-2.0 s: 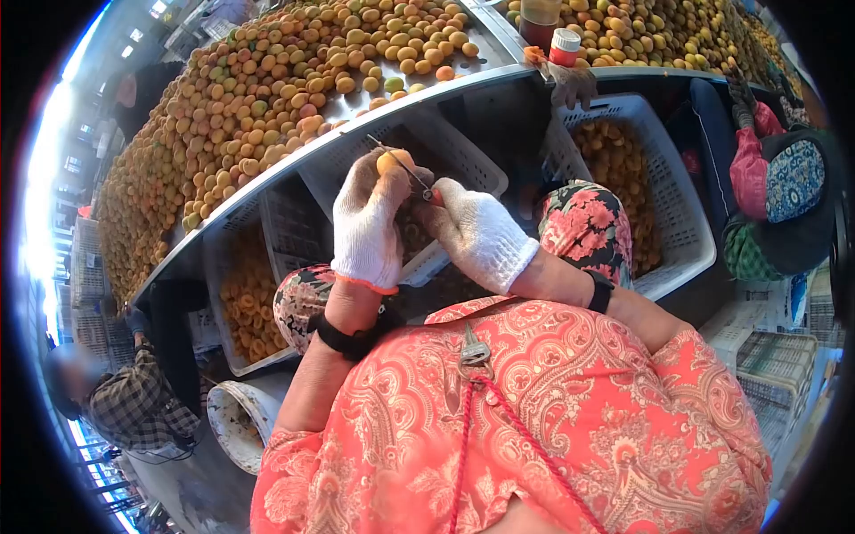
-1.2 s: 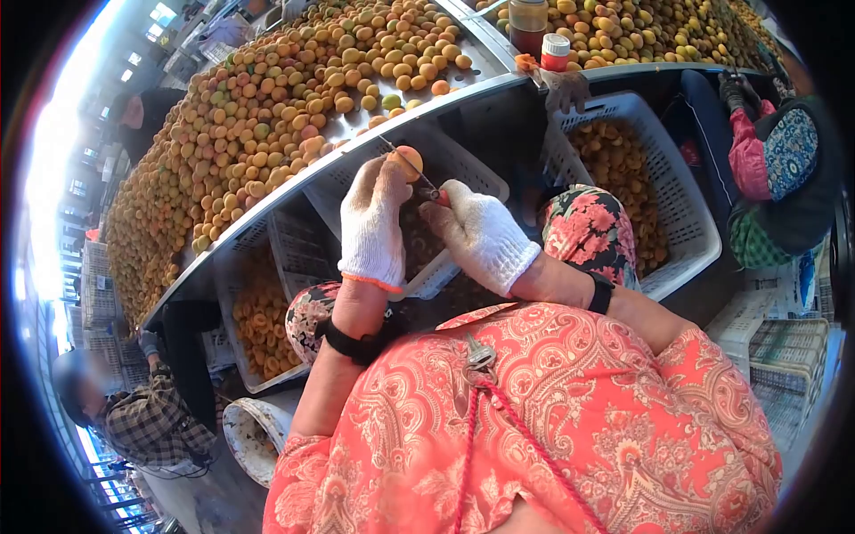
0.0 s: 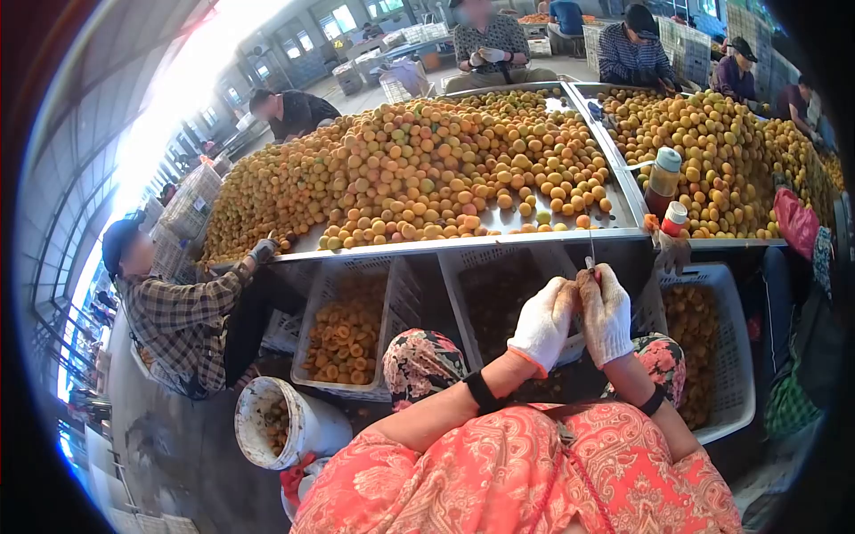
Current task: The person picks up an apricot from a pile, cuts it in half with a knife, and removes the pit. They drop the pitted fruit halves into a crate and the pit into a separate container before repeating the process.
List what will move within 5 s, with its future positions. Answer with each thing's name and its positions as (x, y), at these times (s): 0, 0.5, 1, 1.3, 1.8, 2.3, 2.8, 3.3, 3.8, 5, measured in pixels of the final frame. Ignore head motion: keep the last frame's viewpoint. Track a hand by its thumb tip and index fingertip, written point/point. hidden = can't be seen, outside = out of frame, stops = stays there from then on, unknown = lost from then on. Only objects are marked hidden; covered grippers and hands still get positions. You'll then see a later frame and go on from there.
red-handled curved knife: (590, 263) (576, 269) (564, 279) (567, 273) (562, 275) (595, 265) (642, 285) (635, 308) (645, 289) (621, 297)
apricot: (576, 287) (566, 291) (561, 299) (549, 303) (551, 303) (557, 292) (557, 293) (551, 291) (552, 298) hidden
left hand: (570, 294)/(577, 298) (558, 275)/(579, 280) (560, 270)/(569, 307) (523, 268)/(550, 282) (552, 286)/(558, 276) (547, 299)/(564, 276) (555, 302)/(568, 276) (559, 301)/(563, 283) (563, 308)/(567, 288) (374, 272)/(365, 267)
right hand: (582, 274)/(584, 286) (570, 280)/(582, 289) (562, 286)/(572, 292) (559, 287)/(567, 292) (560, 301)/(570, 287) (578, 281)/(578, 284) (607, 275)/(603, 278) (594, 289)/(586, 291) (619, 263)/(602, 296) (592, 296)/(588, 298)

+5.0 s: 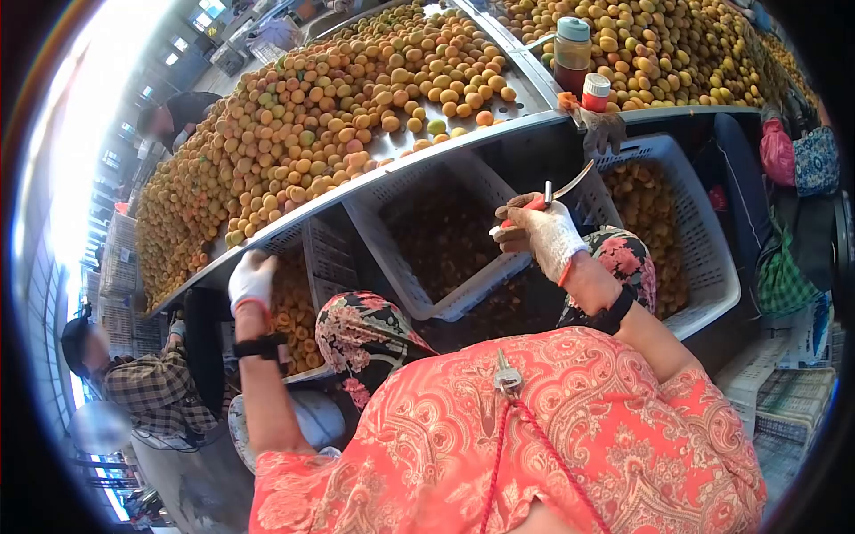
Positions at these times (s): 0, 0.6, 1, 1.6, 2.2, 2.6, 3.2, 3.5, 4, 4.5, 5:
red-handled curved knife: (546, 199) (519, 198) (516, 189) (463, 220) (452, 232) (457, 237) (458, 226) (465, 220) (468, 216) (468, 218) (491, 179)
apricot: hidden hidden (391, 128) (408, 196) (405, 207) (415, 206) (422, 193) (434, 194) (448, 195) (452, 198) (472, 212)
left hand: (269, 257)/(261, 255) (387, 134)/(394, 120) (386, 135)/(393, 123) (419, 219)/(413, 175) (416, 223)/(407, 186) (424, 210)/(419, 185) (398, 184)/(420, 175) (418, 196)/(444, 189) (428, 189)/(451, 179) (423, 187)/(454, 192) (467, 213)/(476, 189)
right hand: (509, 206)/(505, 209) (498, 216)/(495, 220) (501, 204)/(499, 211) (462, 239)/(469, 249) (450, 256)/(464, 257) (448, 256)/(463, 254) (455, 242)/(469, 238) (461, 238)/(471, 230) (466, 235)/(471, 225) (474, 233)/(475, 209) (473, 191)/(473, 202)

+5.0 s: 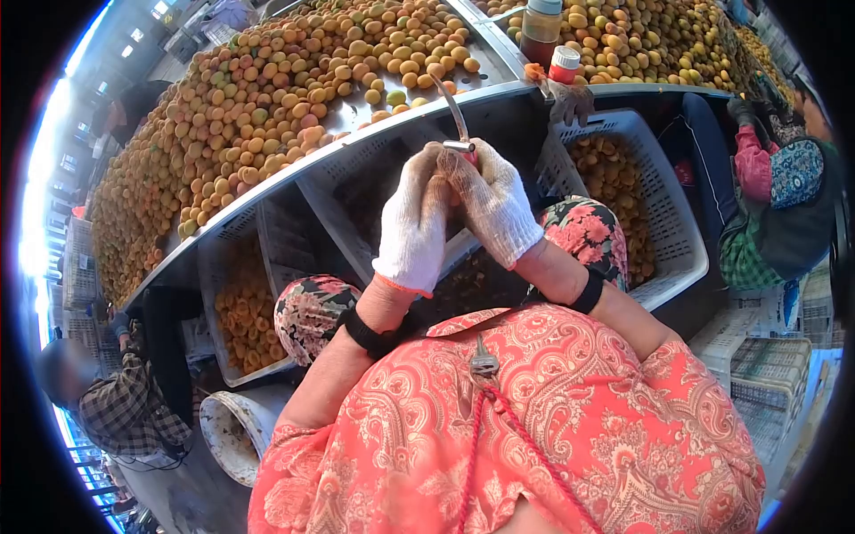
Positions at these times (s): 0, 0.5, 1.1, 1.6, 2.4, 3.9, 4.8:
red-handled curved knife: (464, 144) (445, 159) (464, 139) (430, 177) (565, 117) (441, 201) (387, 251)
apricot: (442, 180) (440, 178) (438, 176) (413, 206) (424, 193) (385, 209) (355, 258)
left hand: (437, 181)/(445, 156) (410, 173)/(434, 176) (435, 186)/(441, 166) (398, 178)/(419, 181) (439, 211)/(442, 171) (344, 171)/(398, 179) (342, 226)/(357, 220)
right hand: (444, 157)/(443, 169) (433, 175)/(446, 173) (458, 168)/(448, 159) (439, 205)/(433, 175) (518, 119)/(498, 126) (411, 202)/(414, 182) (367, 247)/(349, 221)

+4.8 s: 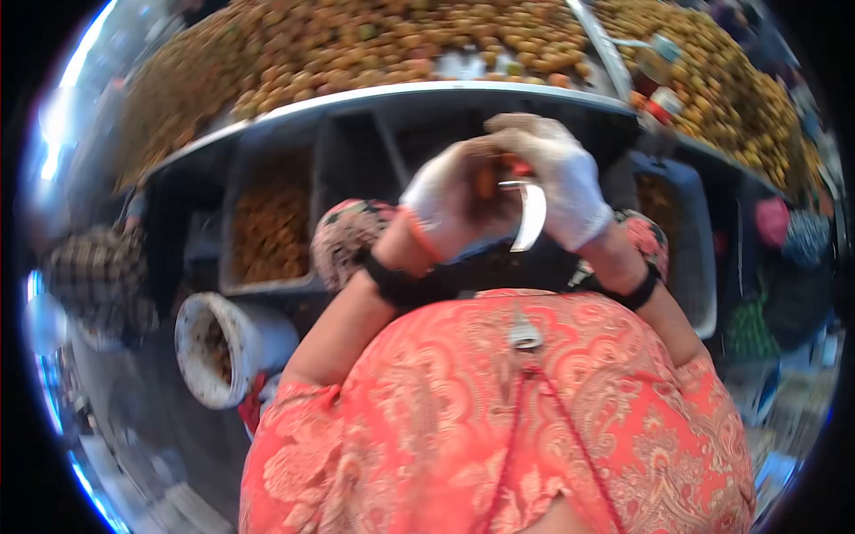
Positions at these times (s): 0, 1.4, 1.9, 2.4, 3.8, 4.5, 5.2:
red-handled curved knife: (524, 184) (552, 149) (570, 162) (568, 163) (534, 166) (504, 171) (518, 170)
apricot: (486, 179) (232, 264) hidden hidden hidden hidden hidden
apricot: hidden hidden hidden hidden (372, 263) (463, 143) (478, 133)
left hand: (490, 143)/(503, 145) (219, 248)/(223, 250) (193, 203)/(202, 201) (501, 60)/(505, 56) (371, 286)/(389, 254) (474, 154)/(465, 131) (496, 147)/(477, 120)
right hand: (504, 174)/(498, 142) (517, 145)/(514, 149) (532, 159)/(523, 166) (561, 176)/(559, 177) (535, 171)/(526, 188) (499, 185)/(503, 188) (512, 184)/(515, 186)

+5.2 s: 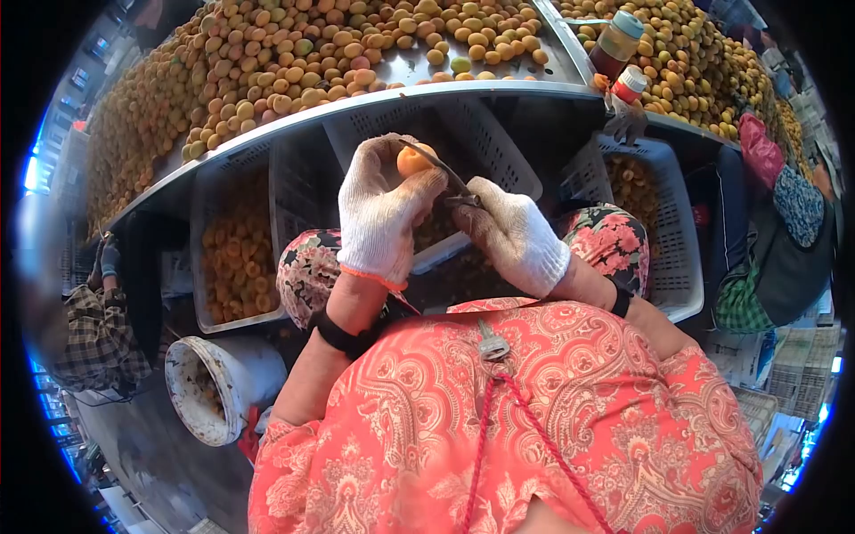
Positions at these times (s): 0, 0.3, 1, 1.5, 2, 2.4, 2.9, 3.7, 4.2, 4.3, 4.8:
red-handled curved knife: (466, 196) (459, 194) (495, 138) (501, 138) (510, 131) (458, 159) (482, 161) (478, 172) (480, 180) (481, 180) (527, 138)
apricot: (415, 160) (418, 161) (468, 162) (471, 183) (490, 166) (336, 176) hidden hidden hidden hidden hidden
apricot: hidden hidden hidden hidden hidden hidden (368, 69) (434, 132) (453, 137) (455, 138) (479, 152)
left hand: (437, 175)/(414, 145) (437, 167)/(415, 141) (468, 172)/(460, 126) (446, 167)/(459, 153) (421, 152)/(425, 163) (341, 176)/(340, 149) (358, 73)/(371, 52) (439, 145)/(438, 116) (460, 144)/(454, 131) (457, 136)/(458, 133) (476, 148)/(485, 145)
right hand: (460, 214)/(465, 213) (456, 214)/(463, 211) (479, 163)/(477, 157) (485, 160)/(473, 161) (496, 142)/(491, 154) (456, 179)/(455, 151) (470, 175)/(473, 170) (476, 189)/(480, 199) (474, 197)/(481, 205) (472, 196)/(481, 201) (502, 160)/(508, 146)

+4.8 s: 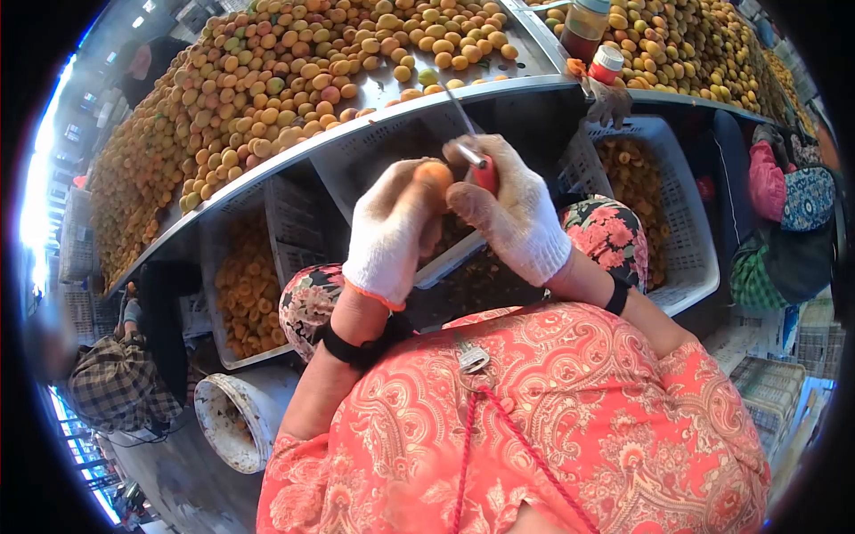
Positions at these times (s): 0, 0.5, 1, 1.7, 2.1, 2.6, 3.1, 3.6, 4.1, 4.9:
red-handled curved knife: (476, 156) (464, 170) (484, 153) (434, 167) (453, 147) (415, 181) (454, 160) (460, 164) (469, 162) (463, 182)
apricot: (432, 179) (440, 188) (447, 197) (433, 226) (429, 212) (416, 247) (326, 240) hidden hidden hidden
left hand: (425, 177)/(438, 170) (440, 191)/(447, 182) (427, 182)/(446, 164) (418, 179)/(432, 178) (413, 179)/(433, 171) (383, 177)/(425, 190) (311, 204)/(325, 196) (293, 101)/(291, 84) (339, 96)/(334, 80) (422, 165)/(417, 119)
right hand: (449, 188)/(459, 167) (443, 211)/(445, 174) (455, 172)/(450, 156) (429, 198)/(428, 179) (434, 176)/(430, 171) (421, 212)/(432, 197) (432, 196)/(433, 198) (456, 183)/(458, 190) (467, 177)/(471, 183) (459, 203)/(466, 208)

